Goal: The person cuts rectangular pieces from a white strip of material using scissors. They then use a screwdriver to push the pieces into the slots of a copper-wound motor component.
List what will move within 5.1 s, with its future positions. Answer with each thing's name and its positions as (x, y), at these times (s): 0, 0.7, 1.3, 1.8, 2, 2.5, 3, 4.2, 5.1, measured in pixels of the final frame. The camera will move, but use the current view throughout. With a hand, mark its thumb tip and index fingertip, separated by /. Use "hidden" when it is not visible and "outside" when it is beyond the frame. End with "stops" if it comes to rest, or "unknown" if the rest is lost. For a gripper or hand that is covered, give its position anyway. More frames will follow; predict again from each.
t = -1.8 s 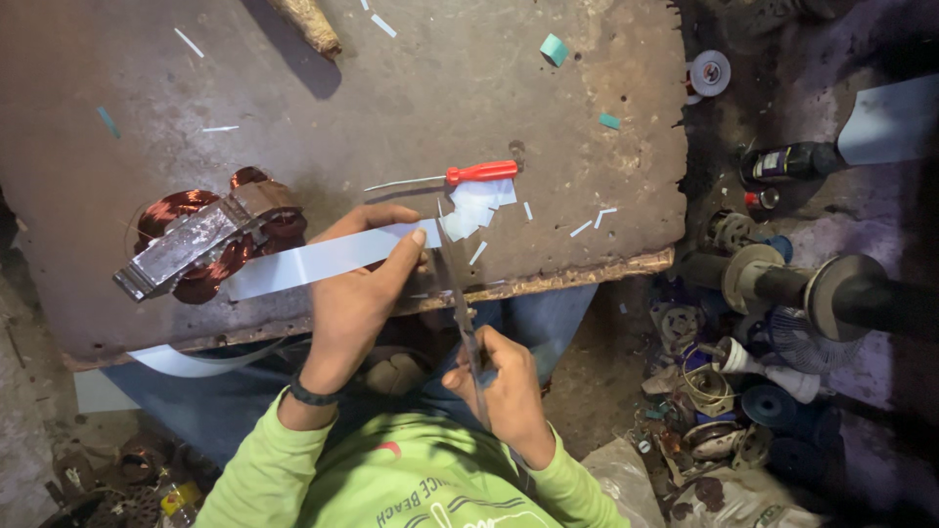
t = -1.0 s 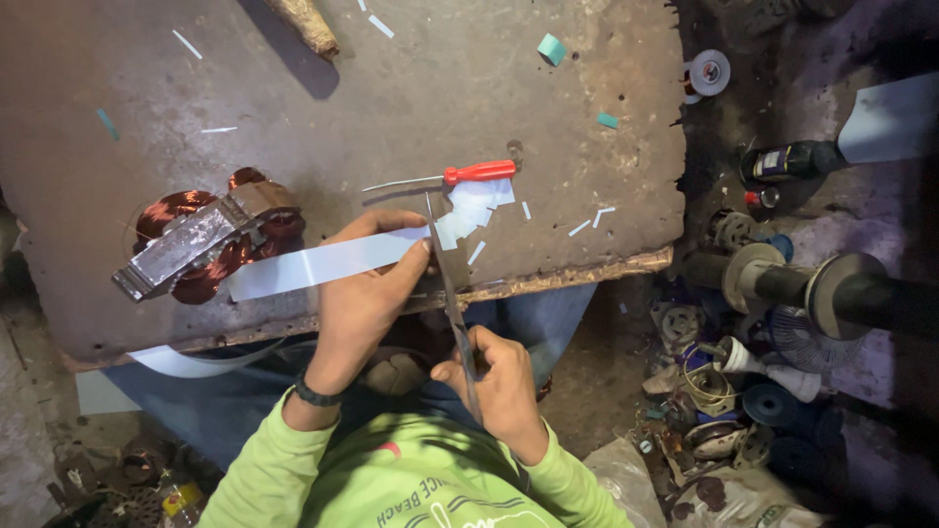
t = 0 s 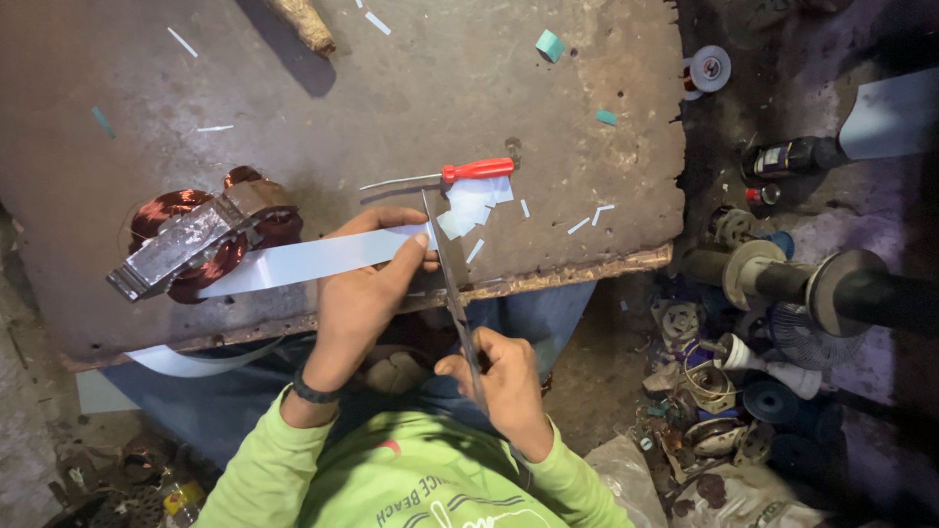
white insulation strip: (318, 258) (322, 264) (315, 260) (322, 263) (325, 256) (333, 261) (341, 249) (366, 249) (374, 243)

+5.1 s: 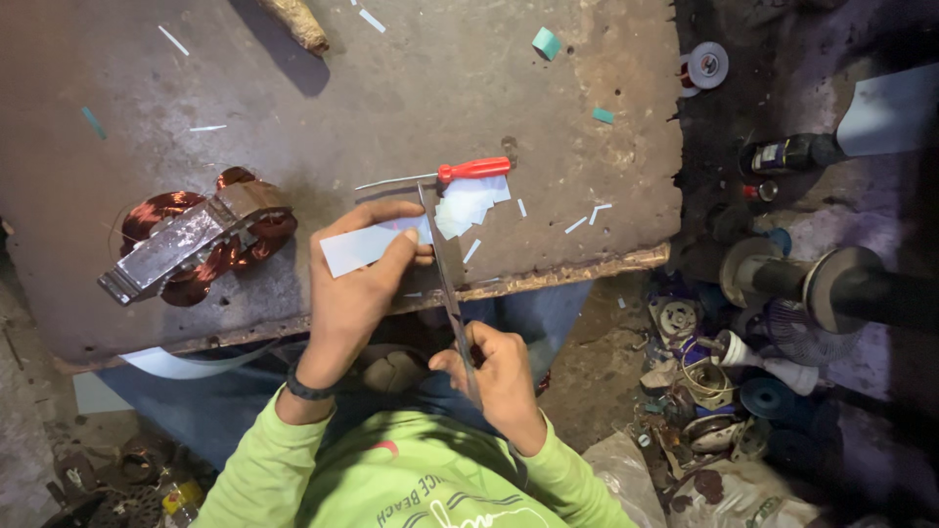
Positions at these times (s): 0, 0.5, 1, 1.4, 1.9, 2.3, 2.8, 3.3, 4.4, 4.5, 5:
white insulation strip: (374, 243) (384, 247) (386, 230) (391, 240) (394, 224) (402, 236) (403, 220) (413, 229) (417, 221) stops

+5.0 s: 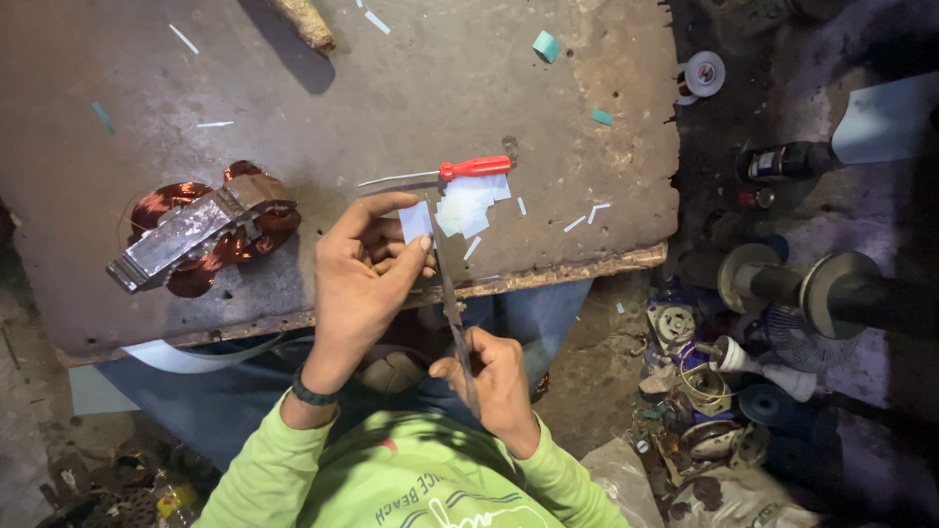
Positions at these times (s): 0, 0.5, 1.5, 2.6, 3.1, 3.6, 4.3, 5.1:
large metal scissors: (453, 314) (463, 312) (454, 310) (452, 311) (453, 307) (457, 308) (520, 281) (514, 155)
white insulation strip: (415, 221) (411, 226) (418, 222) (425, 219) (426, 218) (429, 217) (419, 347) hidden
left hand: (425, 240)/(412, 200) (416, 230)/(417, 196) (424, 230)/(425, 205) (423, 225)/(421, 204) (424, 231)/(424, 211) (426, 225)/(426, 210) (408, 352)/(418, 333) (338, 366)/(332, 360)
right hand: (432, 363)/(457, 371) (439, 362)/(465, 366) (426, 359)/(463, 359) (429, 362)/(460, 358) (426, 355)/(461, 356) (436, 354)/(463, 369) (484, 327)/(492, 331) (471, 209)/(527, 199)

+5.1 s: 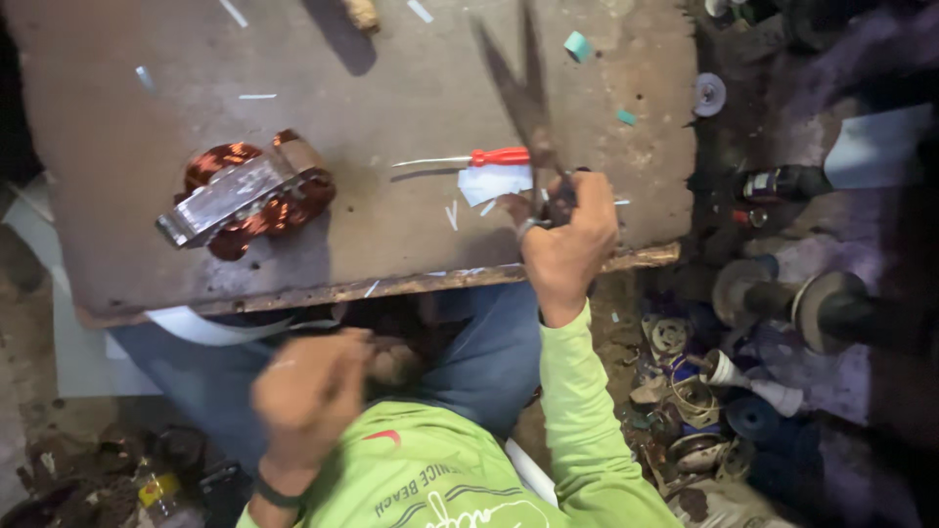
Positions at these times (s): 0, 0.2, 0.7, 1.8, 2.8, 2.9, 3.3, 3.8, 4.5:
large metal scissors: (541, 151) (551, 142) (546, 139) (558, 171) (330, 312) (328, 322) (300, 355) (323, 374) (455, 394)
white insulation strip: (217, 331) (217, 331) (250, 367) (250, 351) (270, 348) (266, 354) (249, 369) (253, 376) (378, 366)
white insulation strip: hidden hidden hidden (247, 359) (183, 396) (176, 341) (275, 400) (256, 410) (196, 374)
left hand: (358, 345)/(354, 339) (216, 346)/(148, 339) (250, 338)/(227, 331) (192, 332)/(183, 325) (166, 391)/(130, 391) (211, 367)/(209, 355) (208, 328)/(223, 323) (193, 324)/(220, 326) (309, 401)/(302, 365)
right hand: (496, 200)/(552, 193) (505, 191)/(561, 193) (505, 187)/(555, 193) (508, 194)/(556, 212) (306, 350)/(327, 350) (305, 362)/(327, 362) (288, 374)/(319, 375) (322, 396)/(346, 390) (413, 407)/(430, 405)

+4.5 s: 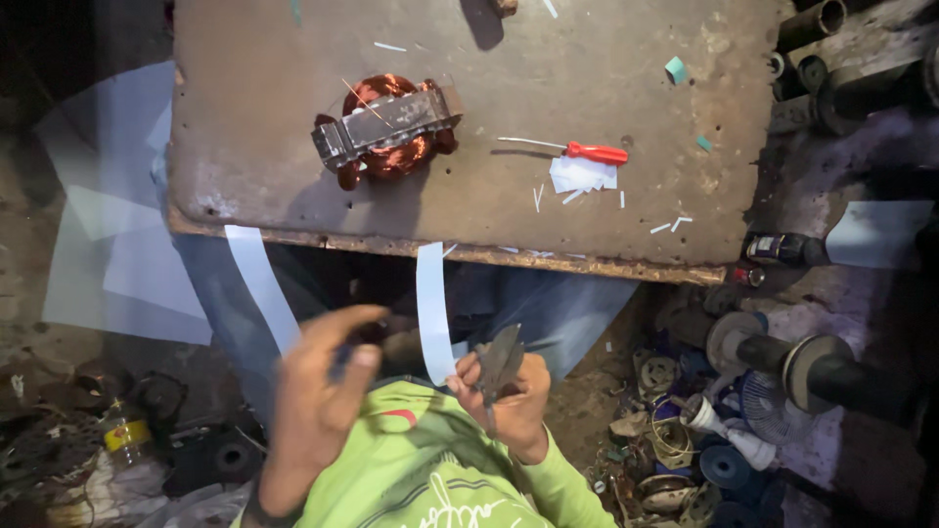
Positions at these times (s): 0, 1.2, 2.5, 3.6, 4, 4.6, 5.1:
large metal scissors: (496, 374) (582, 295) (517, 301) stops
white insulation strip: (434, 330) (434, 229) (418, 231) (422, 218) stops
left hand: (372, 346)/(369, 312) (503, 252)/(502, 233) (528, 229)/(526, 211) (513, 204)/(520, 189) (516, 218)/(518, 203) (509, 212)/(509, 199) (510, 204)/(519, 192)
right hand: (453, 379)/(470, 380) (531, 330)/(544, 321) (488, 346)/(511, 353) (487, 333)/(505, 340) (478, 334)/(507, 335) (476, 339)/(504, 334) (481, 335)/(501, 340)

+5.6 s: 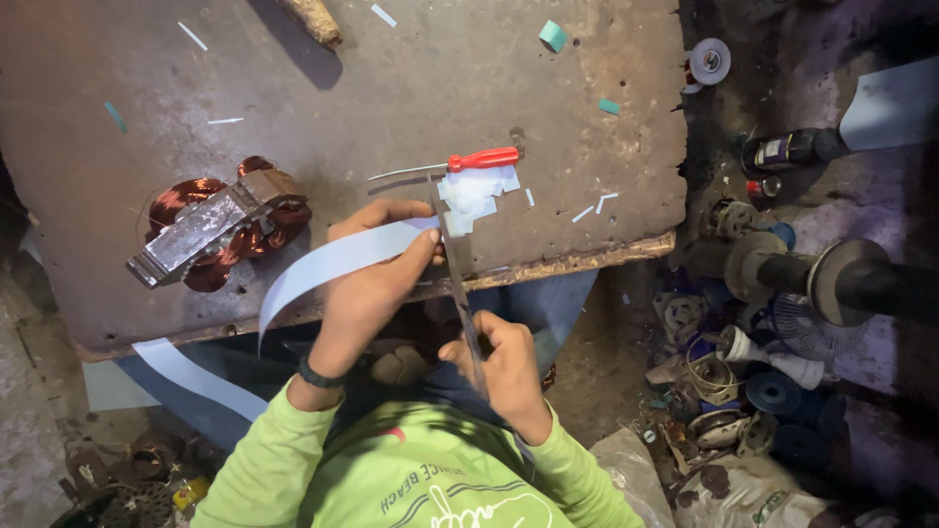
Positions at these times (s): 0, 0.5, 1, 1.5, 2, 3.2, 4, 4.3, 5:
large metal scissors: (461, 301) (459, 299) (459, 300) (461, 297) (540, 201) (448, 314) (459, 308) (450, 311) (459, 304)
left hand: (430, 234)/(430, 214) (424, 233)/(426, 214) (418, 225)/(420, 210) (415, 220)/(411, 203) (419, 240)/(415, 225) (410, 226)/(403, 210) (397, 221)/(400, 207) (413, 234)/(409, 216) (396, 220)/(401, 204)
right hand: (440, 347)/(468, 350) (433, 354)/(466, 340) (440, 343)/(464, 352) (440, 357)/(463, 346) (504, 243)/(576, 238) (435, 368)/(458, 366) (444, 367)/(464, 366) (434, 367)/(458, 362) (442, 360)/(464, 360)

